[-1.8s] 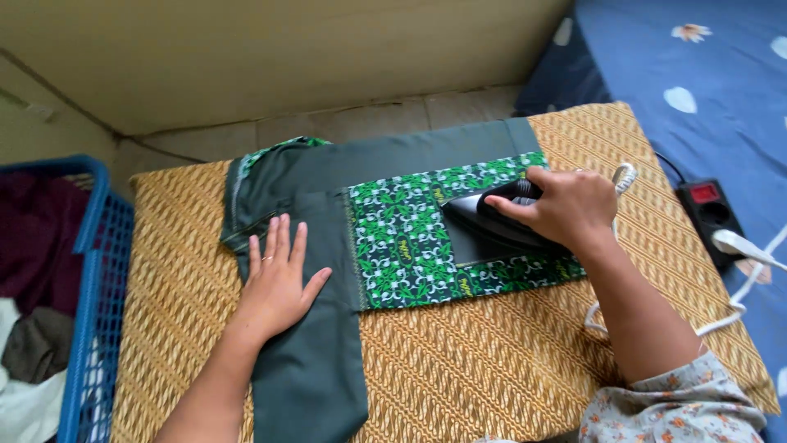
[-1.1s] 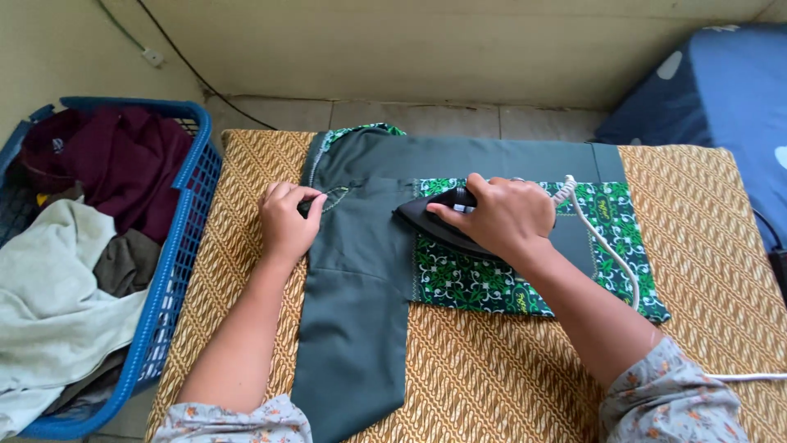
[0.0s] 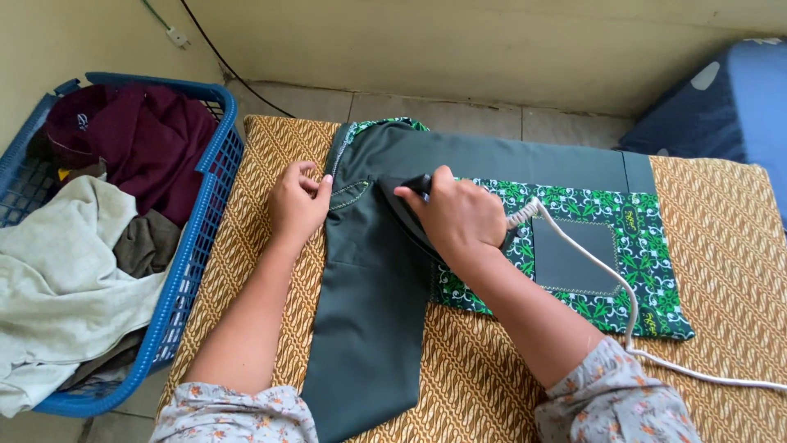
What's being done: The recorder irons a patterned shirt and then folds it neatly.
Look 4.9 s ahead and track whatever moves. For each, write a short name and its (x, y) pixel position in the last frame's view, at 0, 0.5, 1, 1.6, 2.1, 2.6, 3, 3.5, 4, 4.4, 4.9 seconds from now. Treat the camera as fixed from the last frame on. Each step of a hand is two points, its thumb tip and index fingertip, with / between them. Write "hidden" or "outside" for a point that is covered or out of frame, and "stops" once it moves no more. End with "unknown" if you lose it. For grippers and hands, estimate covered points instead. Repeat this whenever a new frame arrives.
black electric iron: (437, 219) (428, 204) (444, 255) (403, 225) (393, 234) (385, 236) (382, 231) (422, 258) (435, 264) (387, 240) (385, 240)
left hand: (329, 179)/(313, 169) (316, 177)/(314, 175) (339, 205)/(321, 201) (330, 187)/(324, 186) (330, 189)/(329, 185) stops
right hand: (399, 191)/(446, 196) (389, 180)/(434, 179) (408, 243)/(460, 238) (363, 211)/(413, 199) (353, 233)/(401, 211) (345, 244)/(389, 214) (343, 227)/(390, 207) (386, 253)/(437, 236) (398, 257)/(449, 241) (344, 240)/(394, 219) (345, 239)/(393, 222)

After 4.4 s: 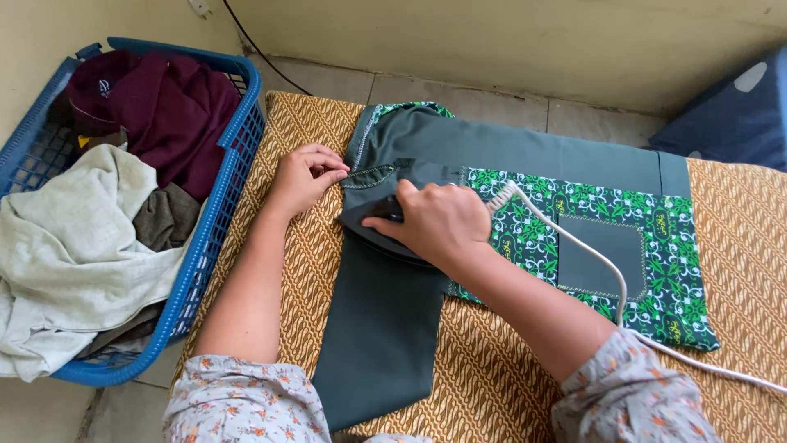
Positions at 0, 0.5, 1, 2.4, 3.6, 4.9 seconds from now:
black electric iron: (409, 229) (408, 229) (400, 210) (419, 240) (469, 246) (442, 187)
right hand: (367, 227)/(419, 208) (368, 226)/(418, 211) (357, 202)/(407, 191) (377, 231)/(433, 220) (431, 223)/(487, 229) (405, 153)/(448, 159)

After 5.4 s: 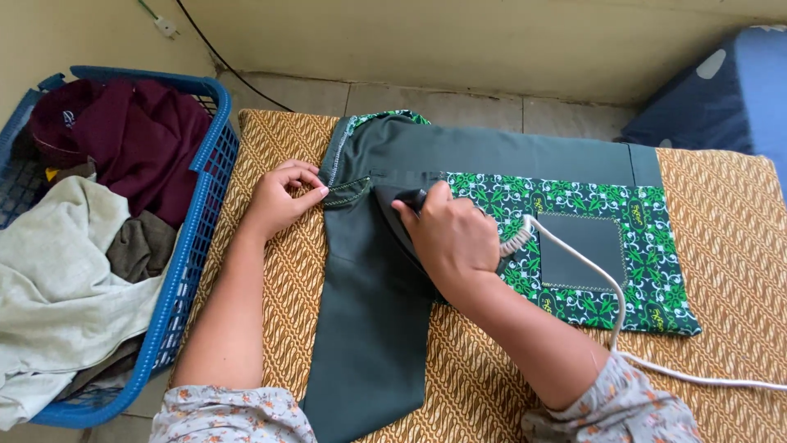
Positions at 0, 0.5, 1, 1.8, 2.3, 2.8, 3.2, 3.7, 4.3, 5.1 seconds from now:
black electric iron: (433, 234) (430, 210) (440, 182) (438, 251) (410, 233) (512, 260) (582, 258) (545, 218) (547, 247) (648, 265)
left hand: (325, 193)/(320, 188) (325, 194)/(319, 190) (324, 193)/(320, 188) (322, 195)/(316, 192) (319, 192)/(313, 190) (318, 195)/(311, 194) (323, 191)/(322, 180) (409, 277)/(415, 221) (412, 274)/(415, 217) (411, 270)/(416, 214)
right hand: (395, 205)/(442, 211) (392, 179)/(439, 184) (403, 154)/(449, 156) (397, 239)/(451, 229) (370, 229)/(420, 216) (475, 259)/(519, 236) (553, 252)/(615, 245) (507, 200)/(560, 193) (512, 233)/(561, 220) (621, 237)/(677, 245)

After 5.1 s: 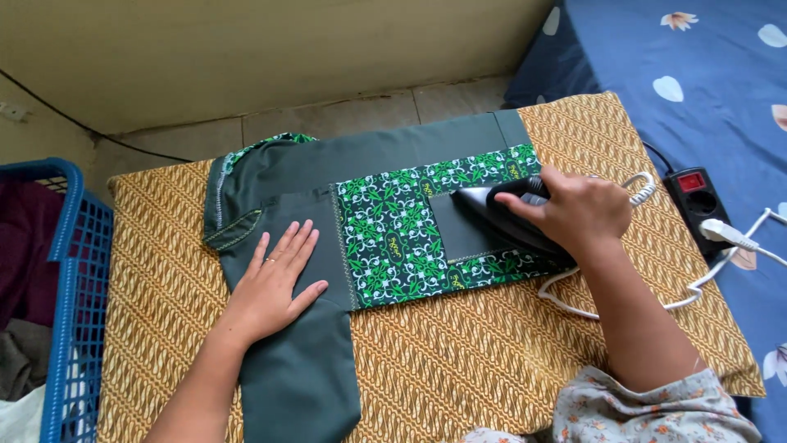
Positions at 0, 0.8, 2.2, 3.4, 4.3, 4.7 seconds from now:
black electric iron: (531, 219) (620, 188) (630, 183) stops
green patterned shirt: (371, 230) (371, 230) (372, 228) (379, 258) stops
left hand: (324, 286)/(313, 231) (324, 284)/(313, 229) (258, 300)/(228, 294) (203, 400)/(189, 416) (200, 347)/(205, 340) (239, 184)/(221, 181)
right hand: (503, 199)/(551, 194) (582, 159)/(637, 165) (541, 233)/(574, 234) (620, 294)/(614, 277) (530, 187)/(548, 181) (498, 104)/(505, 104)

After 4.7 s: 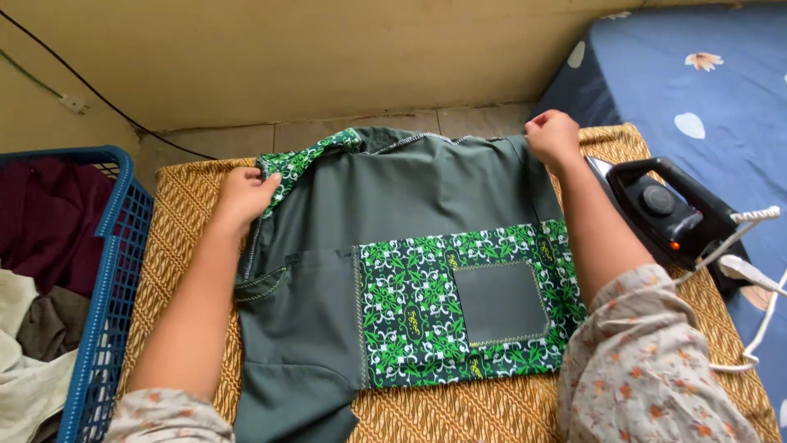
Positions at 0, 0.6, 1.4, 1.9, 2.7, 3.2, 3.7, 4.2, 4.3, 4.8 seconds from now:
green patterned shirt: (403, 262) (404, 255) (404, 274) (403, 278) (402, 293) (400, 288) (409, 284) (407, 271) (407, 271) (403, 276)
left hand: (278, 177)/(261, 174) (252, 152)/(255, 147) (243, 270)/(235, 220) (257, 334)/(216, 313) (247, 398)/(251, 369) (229, 214)/(220, 212) (286, 154)/(271, 166) (276, 130)/(281, 137) (273, 133)/(278, 138) (273, 160)/(266, 153)
right hand: (528, 124)/(534, 126) (528, 106)/(530, 106) (529, 226)/(538, 213) (561, 295)/(593, 282) (589, 326)/(594, 295) (542, 214)/(562, 209) (555, 169)/(563, 164) (539, 163)/(540, 158) (538, 158)/(540, 152) (532, 154)/(542, 151)

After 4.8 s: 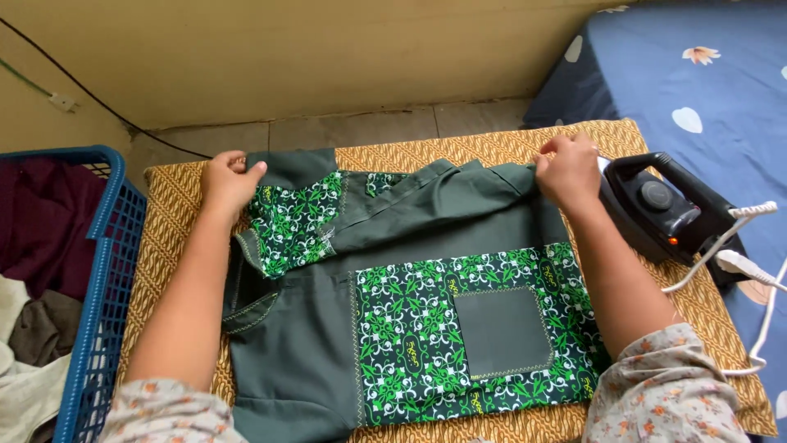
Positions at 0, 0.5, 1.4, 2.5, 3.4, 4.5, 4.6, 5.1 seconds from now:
left hand: (264, 165)/(257, 156) (273, 299)/(278, 254) (250, 280)/(270, 274) (257, 162)/(253, 160) (251, 150)/(248, 149) (304, 192)/(294, 174) (319, 239)/(310, 217) (265, 299)/(266, 269)
right hand: (534, 159)/(544, 155) (503, 173)/(501, 157) (572, 231)/(561, 225) (527, 205)/(546, 185) (551, 145)/(562, 141) (530, 164)/(539, 148) (537, 204)/(537, 190) (550, 260)/(548, 250)

